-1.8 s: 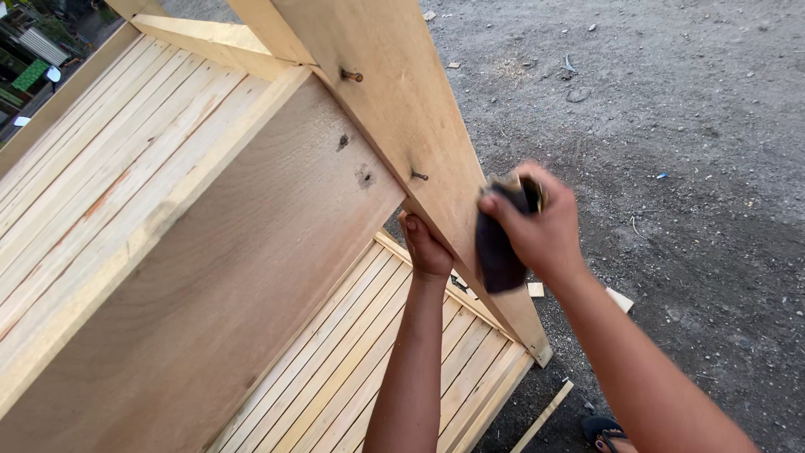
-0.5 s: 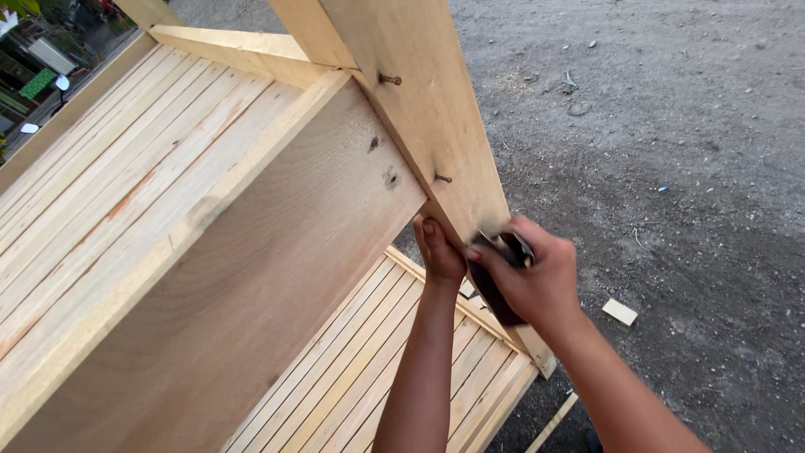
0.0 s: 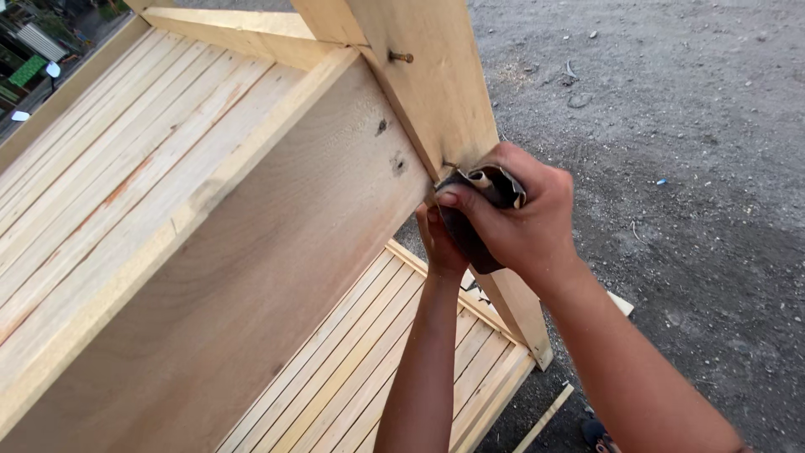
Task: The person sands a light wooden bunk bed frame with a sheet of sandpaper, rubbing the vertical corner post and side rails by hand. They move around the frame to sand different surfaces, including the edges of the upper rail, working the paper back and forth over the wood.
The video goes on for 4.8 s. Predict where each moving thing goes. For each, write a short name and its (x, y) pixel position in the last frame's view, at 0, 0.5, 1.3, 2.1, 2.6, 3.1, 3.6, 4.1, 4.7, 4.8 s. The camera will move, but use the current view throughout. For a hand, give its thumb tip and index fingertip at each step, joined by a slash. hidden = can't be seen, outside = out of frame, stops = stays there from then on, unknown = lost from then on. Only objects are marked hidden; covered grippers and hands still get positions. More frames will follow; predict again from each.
dark gray sandpaper sheet: (475, 216) (483, 236) (489, 242) (501, 253) (506, 228) (507, 185) (500, 208) (501, 238) (490, 131) (436, 109)
left hand: (427, 213)/(457, 195) (430, 214)/(446, 193) (425, 219)/(444, 196) (429, 217)/(441, 192) (433, 210)/(445, 184) (435, 208)/(452, 184) (426, 211)/(443, 187) (412, 202)/(437, 185) (413, 261)/(410, 268) (400, 267)/(400, 273)
right hand: (457, 208)/(477, 200) (460, 202)/(477, 200) (462, 201)/(481, 198) (469, 203)/(488, 198) (481, 191)/(500, 187) (484, 171)/(508, 168) (482, 178)/(504, 176) (483, 216)/(501, 204) (482, 155)/(488, 126) (427, 160)/(417, 125)

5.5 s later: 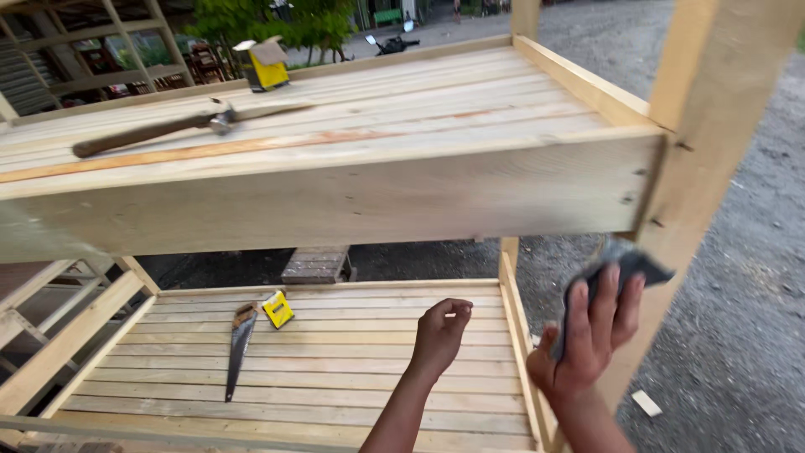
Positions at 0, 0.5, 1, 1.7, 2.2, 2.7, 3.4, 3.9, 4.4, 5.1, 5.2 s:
dark gray sandpaper sheet: (606, 283) (450, 159) (655, 149) (660, 157) (600, 155) (583, 161) (548, 160) (537, 157) (528, 135) (619, 145) (527, 165)
left hand: (467, 306)/(470, 304) (261, 192)/(269, 182) (313, 132)/(314, 126) (310, 141)/(316, 144) (322, 125)/(329, 118) (448, 123)/(437, 137) (443, 129)/(431, 146) (441, 129)/(429, 142) (436, 131)/(427, 144) stops
right hand: (547, 315)/(570, 277) (366, 188)/(398, 139) (565, 153)/(565, 124) (572, 170)/(588, 137) (523, 167)/(543, 121) (561, 199)/(536, 137) (574, 186)/(568, 117) (553, 176)/(541, 126) (549, 173)/(544, 135) (562, 193)/(588, 127) (531, 205)/(543, 139)

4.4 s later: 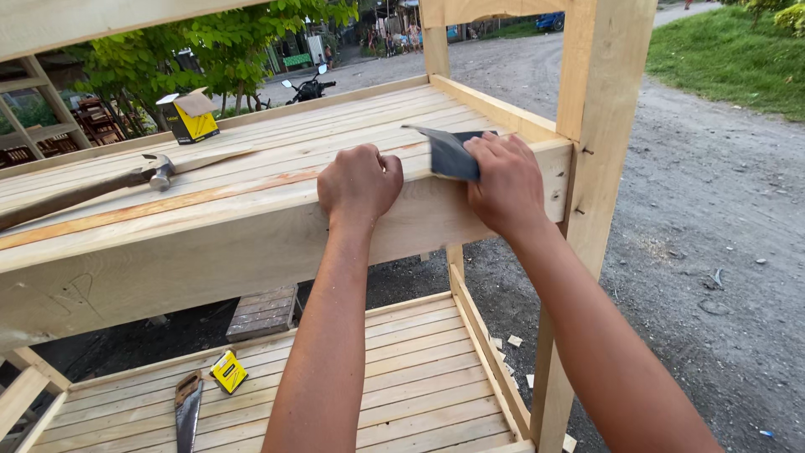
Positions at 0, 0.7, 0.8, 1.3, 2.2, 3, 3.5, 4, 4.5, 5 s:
dark gray sandpaper sheet: (459, 154) (527, 154) (463, 177) (415, 183) (420, 182) (393, 192) (402, 190) (451, 176) (495, 159) (508, 158)
right hand: (481, 182)/(471, 152) (493, 195)/(503, 143) (472, 209)/(472, 155) (449, 211)/(445, 165) (444, 207)/(447, 167) (419, 219)/(417, 172) (423, 225)/(425, 165) (458, 204)/(462, 156) (494, 185)/(487, 152) (495, 186)/(494, 152)

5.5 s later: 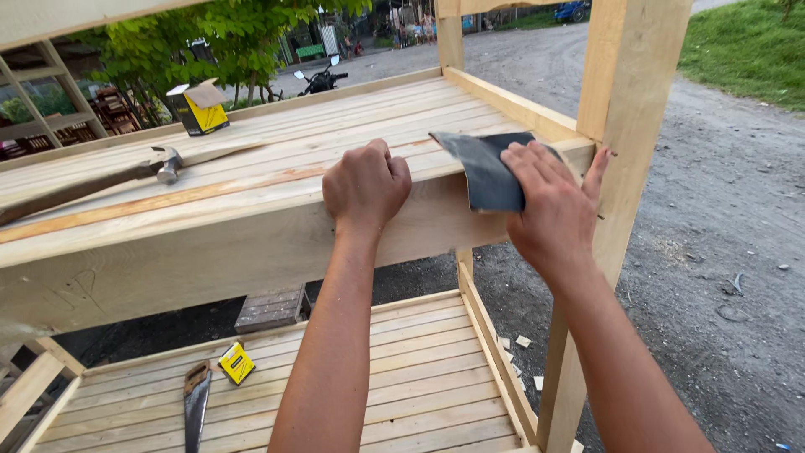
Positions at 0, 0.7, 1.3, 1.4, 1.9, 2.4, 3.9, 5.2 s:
dark gray sandpaper sheet: (494, 169) (481, 172) (407, 151) (389, 170) (398, 178) (295, 206) (292, 210) (353, 198)
left hand: (388, 158)/(385, 167) (389, 156)/(385, 164) (407, 192)/(368, 117) (397, 170)/(379, 124) (451, 201)/(446, 155) (355, 217)/(353, 181) (354, 205)/(354, 182) (401, 191)/(400, 167)
right hand: (520, 184)/(503, 146) (508, 192)/(488, 148) (430, 185)/(427, 186) (411, 190)/(409, 188) (519, 154)/(515, 142) (542, 149)/(532, 144) (545, 163)/(548, 146) (547, 163)/(550, 147)

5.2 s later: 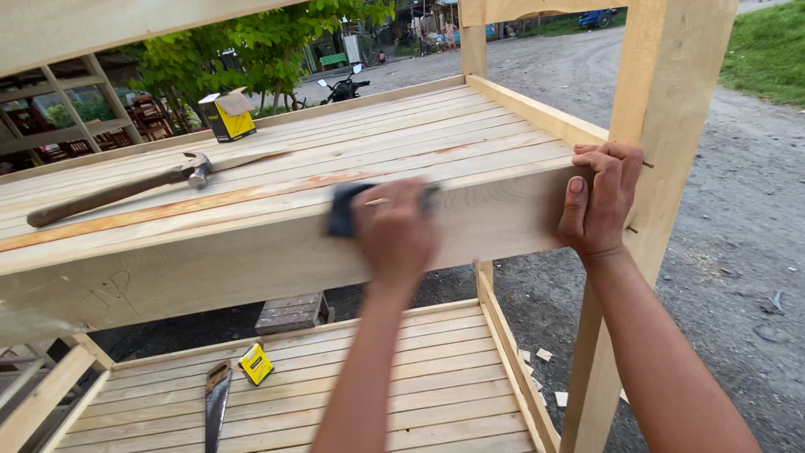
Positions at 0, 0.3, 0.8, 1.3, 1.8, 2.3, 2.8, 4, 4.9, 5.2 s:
dark gray sandpaper sheet: (375, 208) (290, 224) (380, 210) (490, 188) (211, 237) (486, 190) (350, 214) (336, 214) (251, 228) (396, 205)
left hand: (424, 201)/(423, 177) (344, 217)/(349, 199) (427, 194)/(428, 180) (528, 183)/(522, 169) (268, 217)/(273, 212) (519, 188)/(518, 167) (400, 200)/(402, 186) (387, 209)/(389, 183) (315, 213)/(316, 198) (441, 192)/(445, 173)
right hand: (577, 175)/(579, 158) (568, 177)/(572, 161) (568, 176)/(574, 159) (563, 176)/(574, 159) (574, 168)/(570, 160) (566, 178)/(561, 146) (565, 177)/(555, 153) (564, 172)/(558, 155) (567, 174)/(564, 162) (571, 181)/(565, 166)

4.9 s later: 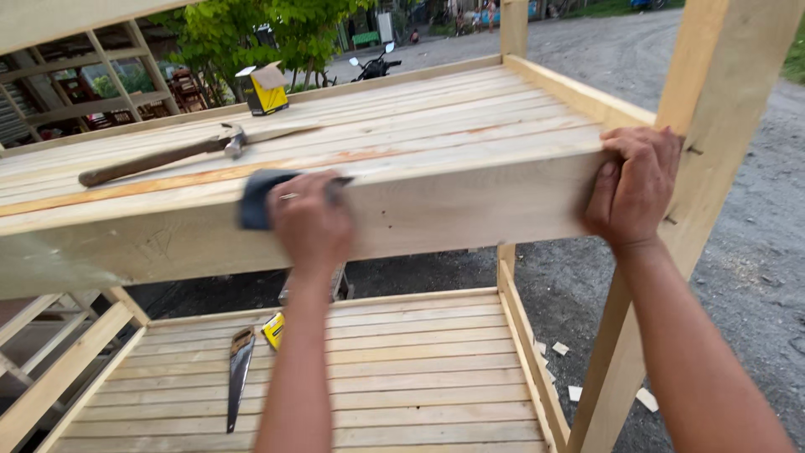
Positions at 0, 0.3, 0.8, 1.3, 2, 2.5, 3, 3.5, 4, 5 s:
dark gray sandpaper sheet: (283, 199) (428, 184) (326, 197) (532, 171) (426, 183) (281, 198) (538, 155) (765, 129) (646, 114) (642, 161)
left hand: (345, 188)/(347, 174) (474, 174)/(480, 153) (379, 188)/(380, 172) (573, 171)/(573, 151) (470, 179)/(476, 159) (337, 185)/(334, 174) (581, 165)/(582, 135) (730, 115)/(720, 100) (515, 116)/(498, 130) (496, 140)/(487, 161)
right hand: (612, 161)/(609, 148) (615, 168)/(611, 151) (614, 173)/(614, 150) (603, 171)/(611, 154) (606, 169)/(612, 150) (617, 171)/(627, 138) (725, 125)/(731, 112) (755, 139)/(738, 88) (639, 134)/(614, 72) (575, 162)/(563, 144)

